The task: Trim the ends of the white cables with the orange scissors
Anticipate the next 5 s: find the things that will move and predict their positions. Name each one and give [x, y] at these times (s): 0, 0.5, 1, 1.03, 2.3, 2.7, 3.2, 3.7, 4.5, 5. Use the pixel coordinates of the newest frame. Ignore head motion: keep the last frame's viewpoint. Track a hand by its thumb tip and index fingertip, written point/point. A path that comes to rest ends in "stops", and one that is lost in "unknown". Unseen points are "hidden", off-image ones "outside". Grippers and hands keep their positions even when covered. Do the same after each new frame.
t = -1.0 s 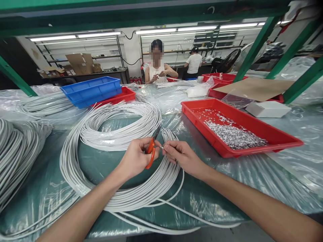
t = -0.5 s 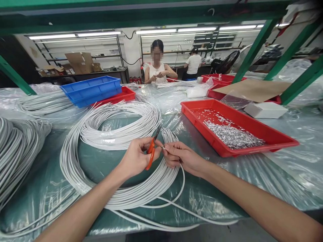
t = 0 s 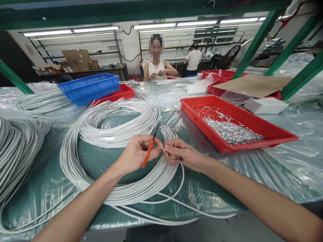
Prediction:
orange scissors: [150, 147] [147, 143] [148, 143] [150, 143] [154, 149] [156, 150] [156, 152] [157, 153] [152, 145] [151, 144]
white cable: [180, 188] [178, 183] [177, 183] [177, 183] [177, 182] [178, 181] [181, 182] [181, 181] [180, 184] [179, 185]
left hand: [164, 150]/[162, 150] [149, 145]/[148, 149] [152, 143]/[144, 148] [154, 144]/[145, 149] [162, 150]/[147, 154] [163, 150]/[148, 154] [162, 153]/[147, 155] [166, 153]/[151, 161] [164, 145]/[161, 145] [168, 146]/[161, 146]
right hand: [163, 146]/[168, 158] [163, 137]/[162, 145] [164, 136]/[161, 142] [164, 135]/[161, 142] [166, 135]/[165, 143] [167, 137]/[168, 144] [168, 140]/[168, 146] [169, 138]/[172, 143] [164, 141]/[166, 148] [165, 144]/[164, 148]

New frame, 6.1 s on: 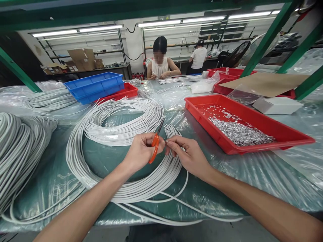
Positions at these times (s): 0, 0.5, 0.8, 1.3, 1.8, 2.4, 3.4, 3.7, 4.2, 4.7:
orange scissors: [155, 144] [149, 137] [148, 135] [159, 147] [160, 149] [160, 149] [158, 143] [155, 142] stops
white cable: [183, 187] [183, 187] [183, 186] [182, 183] [182, 182] [182, 180] [181, 180] [182, 182] stops
left hand: [170, 146]/[164, 148] [159, 137]/[155, 141] [158, 136]/[153, 141] [162, 148]/[153, 152] [170, 152]/[153, 155] [171, 150]/[153, 153] [164, 144]/[156, 151] [168, 142]/[164, 143] [170, 145]/[166, 144] [171, 144]/[164, 146]
right hand: [167, 141]/[166, 151] [168, 137]/[166, 145] [167, 138]/[166, 145] [173, 134]/[171, 140] [173, 134]/[173, 142] [173, 132]/[173, 143] [174, 133]/[171, 138] [169, 138]/[169, 146] [167, 142]/[167, 148] [167, 143]/[167, 149]

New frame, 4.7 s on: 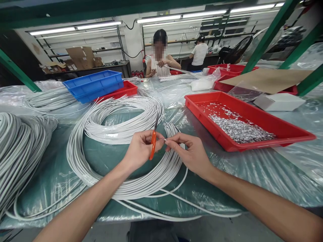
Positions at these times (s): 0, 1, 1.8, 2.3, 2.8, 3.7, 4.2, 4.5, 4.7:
orange scissors: [154, 140] [154, 140] [150, 136] [146, 133] [148, 135] [148, 135] [151, 139] [154, 140] [155, 141]
white cable: [182, 182] [182, 181] [177, 175] [173, 176] [173, 176] [173, 176] [173, 176] hidden hidden
white cable: [197, 207] [197, 207] [197, 207] [197, 207] [178, 192] [178, 166] [179, 168] stops
left hand: [170, 142]/[164, 143] [170, 143]/[164, 143] [154, 137]/[153, 139] [153, 134]/[148, 140] [156, 138]/[151, 144] [151, 136]/[150, 140] [154, 139]/[150, 144] [161, 141]/[151, 146] unknown
right hand: [167, 141]/[166, 147] [167, 139]/[166, 145] [173, 126]/[174, 132] [276, 195]/[270, 202] [225, 202]/[227, 201] [178, 136]/[188, 137] [177, 127]/[185, 130] [174, 124]/[173, 130] [174, 128]/[170, 134]

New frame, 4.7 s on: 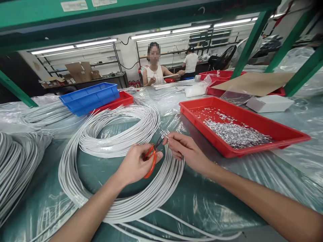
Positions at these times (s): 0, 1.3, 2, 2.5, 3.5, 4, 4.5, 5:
orange scissors: [150, 153] [154, 158] stops
right hand: [168, 138]/[165, 145] [167, 140]/[165, 149] [167, 142]/[169, 148] [167, 141]/[166, 146] [171, 141]/[167, 142] [167, 140]/[166, 147] [165, 144]/[164, 151] [165, 144]/[164, 153]

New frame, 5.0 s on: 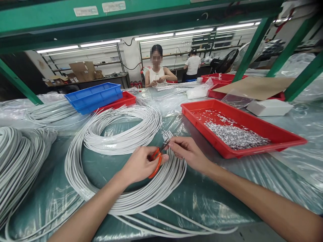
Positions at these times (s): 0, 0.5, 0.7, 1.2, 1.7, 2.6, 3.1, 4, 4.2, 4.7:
orange scissors: [158, 158] [157, 157] [158, 158] [158, 159] [153, 153] [153, 149] [149, 150] stops
left hand: [166, 158]/[152, 162] [168, 157]/[151, 161] [169, 156]/[153, 164] [170, 155]/[163, 166] [166, 149]/[159, 158] [161, 150]/[161, 153] [161, 150]/[157, 155] [161, 151]/[149, 159] [161, 150]/[155, 159] [162, 152]/[154, 161]
right hand: [168, 142]/[166, 151] [167, 142]/[167, 150] [167, 143]/[168, 150] [170, 143]/[169, 147] [171, 140]/[170, 145] [166, 148]/[163, 152] [166, 151]/[162, 152] [167, 152]/[160, 155] stops

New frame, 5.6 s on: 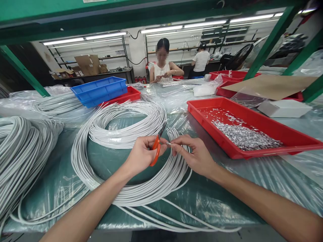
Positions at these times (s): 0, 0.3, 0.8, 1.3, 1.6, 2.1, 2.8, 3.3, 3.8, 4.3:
orange scissors: [157, 146] [158, 145] [158, 145] [156, 146] [153, 143] [153, 141] [150, 139] [150, 139] [151, 141] [151, 141]
white cable: [185, 182] [187, 184] [186, 185] [187, 183] [185, 182] [183, 177] [180, 199] stops
white cable: hidden hidden hidden hidden hidden [191, 216] [200, 236] [196, 220] [188, 179] hidden
left hand: [172, 146]/[169, 146] [172, 148]/[167, 148] [165, 151]/[163, 151] [171, 150]/[164, 152] [162, 144]/[158, 148] [159, 140]/[152, 147] [159, 141]/[156, 146] [158, 139]/[156, 142] [159, 141]/[152, 147] [157, 140]/[154, 145]
right hand: [172, 144]/[172, 153] [171, 146]/[171, 155] [171, 147]/[169, 150] [173, 144]/[170, 146] [171, 140]/[171, 148] [175, 131]/[177, 136] [261, 235]/[258, 230] [233, 216]/[248, 241] [197, 157]/[206, 162] unknown

